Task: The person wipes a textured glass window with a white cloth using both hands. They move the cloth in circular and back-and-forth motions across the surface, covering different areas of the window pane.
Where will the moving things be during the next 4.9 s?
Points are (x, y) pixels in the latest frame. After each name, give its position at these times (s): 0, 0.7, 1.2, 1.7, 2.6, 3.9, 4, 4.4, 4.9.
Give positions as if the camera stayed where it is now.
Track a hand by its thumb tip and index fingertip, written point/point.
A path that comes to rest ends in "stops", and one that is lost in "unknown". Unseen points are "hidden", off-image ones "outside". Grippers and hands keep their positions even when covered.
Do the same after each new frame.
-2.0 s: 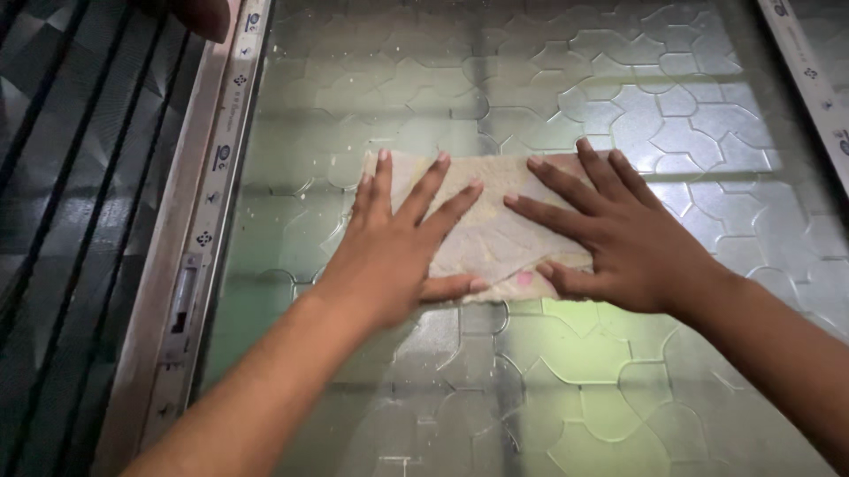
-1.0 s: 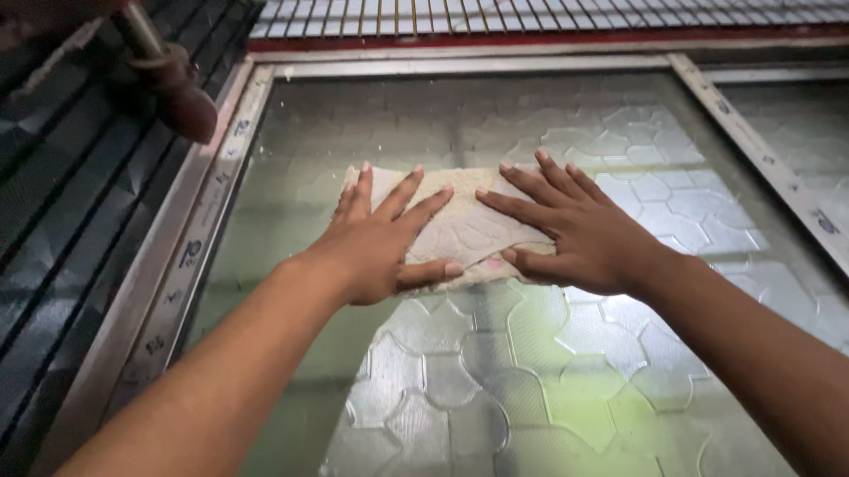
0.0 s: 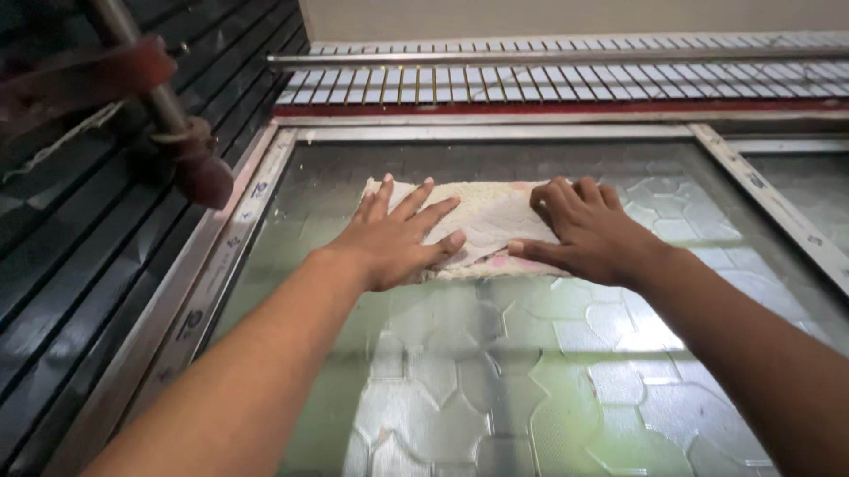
white cloth with pink spots: (484, 228) (466, 182) (472, 180) (460, 183) (444, 188) (465, 227) (465, 231) (469, 242) (484, 239)
left hand: (464, 247)/(454, 198) (456, 205)/(444, 158) (454, 203)/(444, 161) (436, 204)/(433, 163) (417, 215)/(412, 168) (435, 262)/(430, 204) (436, 264)/(432, 204) (437, 276)/(436, 214) (445, 275)/(445, 212)
right hand: (514, 250)/(540, 209) (504, 193)/(517, 156) (514, 188)/(520, 154) (502, 196)/(506, 162) (483, 205)/(489, 166) (507, 255)/(513, 208) (508, 260)/(512, 210) (513, 273)/(514, 219) (527, 277)/(529, 217)

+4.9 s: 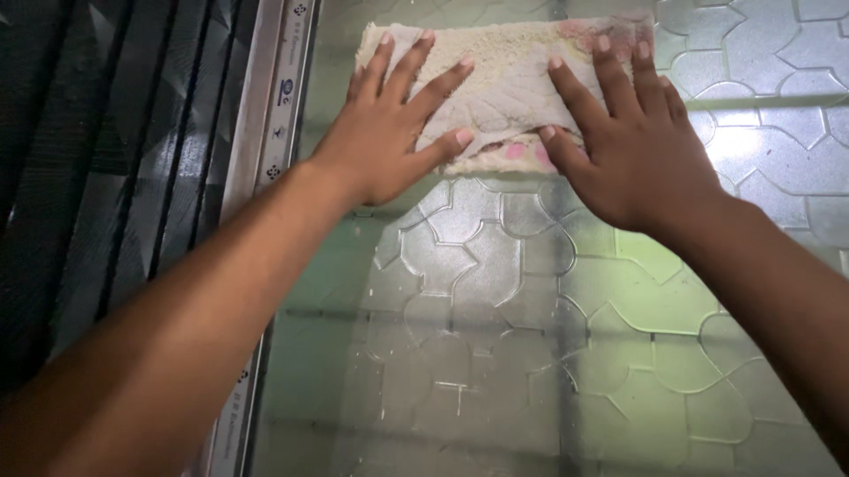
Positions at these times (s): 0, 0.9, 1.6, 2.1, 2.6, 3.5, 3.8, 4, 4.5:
white cloth with pink spots: (507, 97) (500, 104) (512, 132) (513, 168) (518, 175) (515, 245) (516, 265) (523, 266) (547, 291)
left hand: (466, 142)/(464, 63) (454, 158)/(454, 75) (464, 186)/(465, 102) (465, 223)/(460, 138) (469, 230)/(466, 144) (463, 302)/(456, 216) (459, 322)/(456, 235) (467, 334)/(464, 246) (482, 330)/(475, 233)
right hand: (550, 139)/(561, 61) (551, 153)/(558, 70) (562, 188)/(570, 105) (560, 237)/(567, 156) (560, 258)/(574, 166) (549, 333)/(569, 232) (557, 350)/(574, 255) (559, 348)/(586, 254) (638, 402)/(626, 302)

